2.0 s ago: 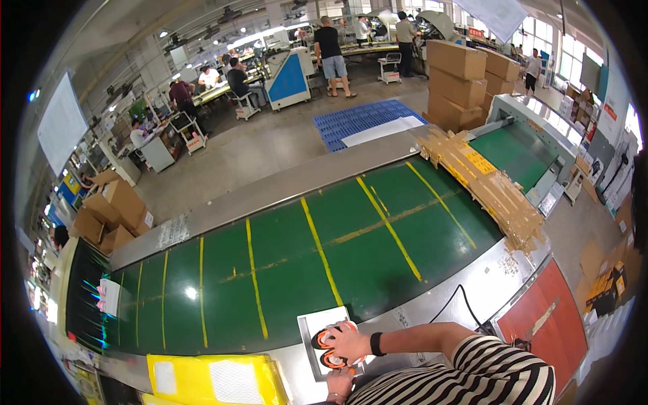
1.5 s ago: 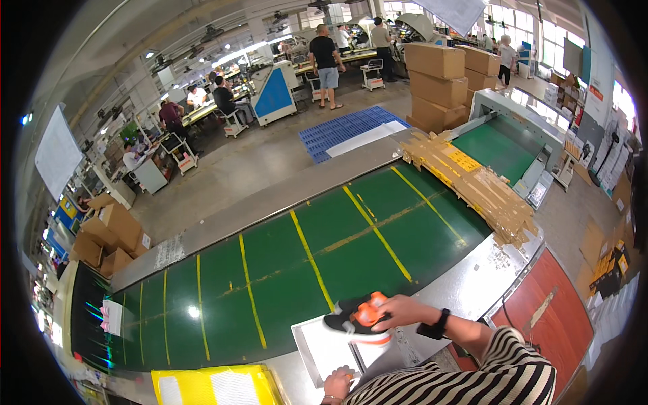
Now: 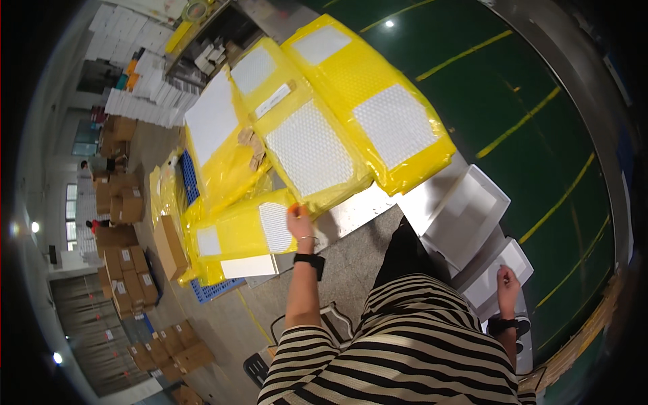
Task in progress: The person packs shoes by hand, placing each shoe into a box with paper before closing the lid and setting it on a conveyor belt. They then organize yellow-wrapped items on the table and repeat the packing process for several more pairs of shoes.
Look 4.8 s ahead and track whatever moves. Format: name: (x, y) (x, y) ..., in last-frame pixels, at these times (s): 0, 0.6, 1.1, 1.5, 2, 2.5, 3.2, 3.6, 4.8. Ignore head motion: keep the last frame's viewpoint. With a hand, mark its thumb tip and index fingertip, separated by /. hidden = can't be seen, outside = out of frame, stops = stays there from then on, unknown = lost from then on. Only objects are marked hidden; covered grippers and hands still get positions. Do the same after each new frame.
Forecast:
black and orange sneaker: hidden hidden hidden (509, 338) (509, 338) (498, 336) (468, 226) (442, 210) hidden
black and orange sneaker: hidden hidden hidden (518, 344) (518, 344) (518, 344) (518, 344) (518, 344) (527, 330)
white honeycomb paper sheet: (276, 227) (304, 215) (381, 217) (403, 229) (470, 227) (465, 230) (454, 207) (437, 200) (474, 227)
left hand: (303, 206)/(296, 203) (326, 217)/(330, 212) (301, 200)/(279, 196) (308, 194)/(296, 195) (408, 141)/(399, 133) (403, 140)/(394, 130) (409, 141)/(399, 136) (421, 182)/(429, 179) (463, 233)/(468, 224)
right hand: (499, 274)/(501, 269) (433, 225)/(430, 216) (484, 212)/(477, 208) (497, 249)/(489, 253) (529, 275)/(525, 279) (494, 351)/(499, 361) (474, 244)/(485, 235) (449, 225)/(456, 215) (505, 340)/(510, 340)

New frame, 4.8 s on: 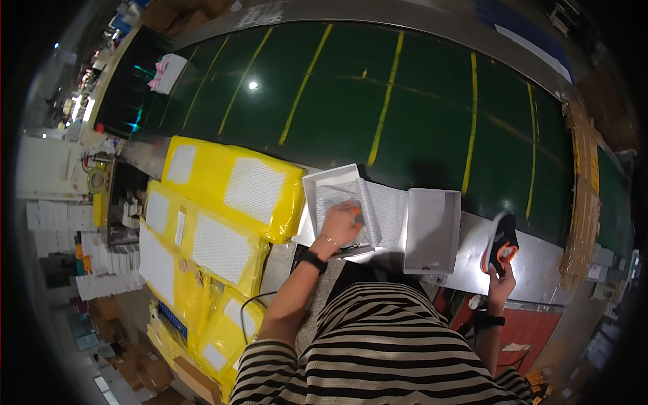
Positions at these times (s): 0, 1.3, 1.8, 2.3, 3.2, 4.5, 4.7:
white shoebox: (339, 210) (339, 210) (339, 210) (339, 210) (339, 210) (350, 229) (358, 226)
white shoebox lid: (432, 231) (432, 231) (432, 231) (432, 231) (424, 233) (350, 222) (361, 220)
black and orange sneaker: (500, 244) (353, 210) (356, 201) (354, 196) (364, 195) hidden hidden
white honeycomb paper sheet: (364, 215) (396, 231) (368, 226) (347, 237) (349, 222) hidden hidden
left hand: (357, 227)/(357, 217) (351, 213)/(347, 218) (343, 203)/(338, 195) (337, 205)/(316, 182) (352, 268)/(353, 243) (334, 224)/(326, 213) (347, 223)/(334, 209)
right hand: (492, 267)/(498, 261) (417, 232)/(413, 225) (387, 222)/(388, 215) (353, 221)/(348, 206) (394, 195)/(403, 186) (373, 230)/(389, 215) (378, 226)/(389, 221)

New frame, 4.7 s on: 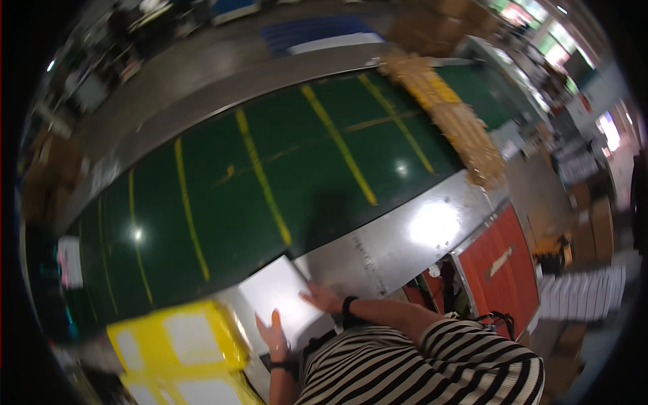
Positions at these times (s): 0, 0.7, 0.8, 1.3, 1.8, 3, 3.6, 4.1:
white shoebox: (288, 307) (418, 171) (464, 112) hidden hidden hidden hidden hidden
white shoebox lid: (285, 302) (417, 156) (464, 106) hidden hidden hidden hidden hidden
left hand: (276, 313)/(260, 309) (329, 287)/(328, 279) (338, 289)/(336, 282) (327, 344)/(321, 340) outside outside outside outside
right hand: (301, 296)/(307, 284) (451, 202)/(438, 194) (482, 130)/(462, 132) (299, 314)/(296, 316) (296, 387)/(298, 385) outside stops

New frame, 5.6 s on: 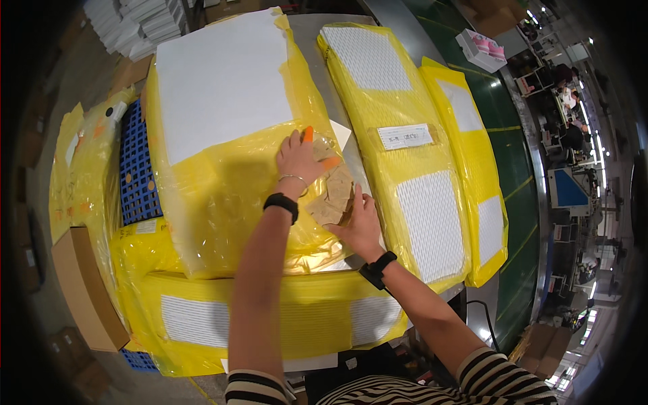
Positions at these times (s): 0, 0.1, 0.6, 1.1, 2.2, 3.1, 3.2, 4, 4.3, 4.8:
bunch of small brown packets: (330, 187) (335, 189) (325, 208) (344, 230) (381, 245) (372, 231) (372, 232) (371, 239) (379, 241) (351, 278)
left hand: (326, 160)/(311, 137) (331, 166)/(320, 144) (325, 215)/(326, 194) (361, 244)/(343, 204) (339, 208)/(343, 195) (343, 261)/(342, 253) (344, 262)/(343, 254) (352, 240)/(341, 228) (374, 251)/(354, 227) (351, 274)/(345, 260)
right hand: (330, 227)/(361, 185) (336, 223)/(362, 180) (346, 219)/(347, 192) (338, 249)/(341, 215) (379, 257)/(387, 241) (364, 239)/(372, 224) (364, 240)/(372, 224) (362, 247)/(370, 232) (369, 254)/(378, 230) (360, 296)/(366, 258)

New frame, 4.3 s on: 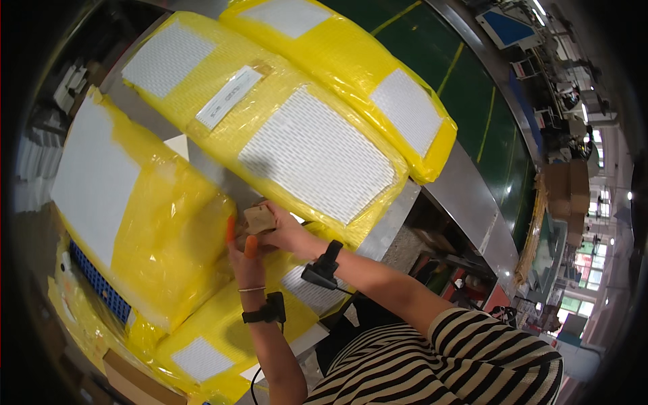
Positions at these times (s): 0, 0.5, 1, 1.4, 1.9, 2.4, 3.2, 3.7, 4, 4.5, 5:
narrow yellow pack of honeycomb paper: (248, 326) (248, 326) (246, 330) (248, 330) (246, 333) (262, 296) (259, 315) (262, 302) (256, 305) (257, 319) (228, 302)
bunch of small brown packets: (258, 220) (259, 267) (272, 351) (302, 343) (279, 349) (274, 345) stops
left hand: (258, 233)/(237, 218) (257, 263)/(249, 252) (263, 360)/(257, 349) (298, 348)/(295, 344) (275, 351)/(275, 353) (267, 348)/(251, 359) (227, 367)/(225, 364) (216, 359)/(215, 358) (211, 355)/(208, 358) (213, 368)/(205, 369) (174, 352)/(156, 349)
right hand: (257, 238)/(253, 209) (273, 282)/(256, 243) (269, 280)/(252, 260) (277, 286)/(255, 265) (293, 292)/(272, 271) (299, 254)/(279, 234) (309, 254)/(279, 223) (312, 256)/(286, 224) (310, 263)/(281, 233) (328, 296)/(311, 270) (344, 292)/(333, 254)

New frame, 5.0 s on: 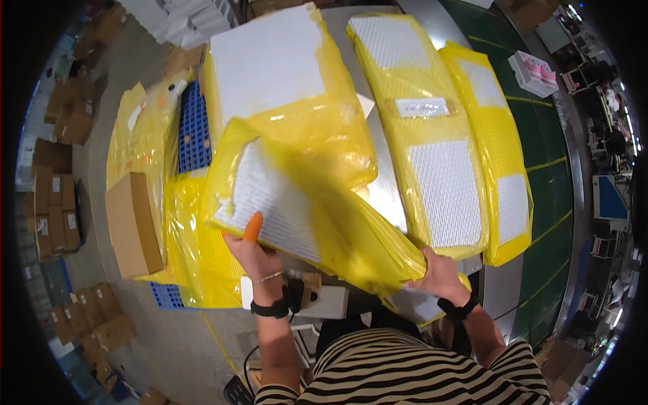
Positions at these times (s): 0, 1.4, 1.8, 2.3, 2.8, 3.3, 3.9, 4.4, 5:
wide yellow pack of plain paper: (283, 101) (283, 101) (283, 101) (281, 113) (269, 108) (263, 128) (260, 158) stops
narrow yellow pack of honeycomb paper: (329, 225) (353, 168) (363, 171) (373, 171) (362, 171) (359, 180) stops
bunch of small brown packets: (304, 289) (304, 289) (304, 289) (304, 289) (304, 289) (304, 289) (293, 283) (296, 262) (311, 253)
left hand: (261, 216)/(239, 201) (328, 95)/(303, 84) (292, 116)/(267, 108) (230, 149)/(214, 151) (232, 148)/(228, 147) (219, 156)/(211, 159) (312, 285)/(272, 285) (322, 254)/(305, 246) (283, 265)/(271, 259)
right hand: (408, 285)/(422, 254) (395, 256)/(411, 235) (414, 281)/(437, 263) (412, 277)/(405, 274) (401, 274)/(396, 270) (406, 264)/(403, 261) (410, 281)/(400, 285) (445, 291)/(439, 292) (445, 289)/(442, 290)

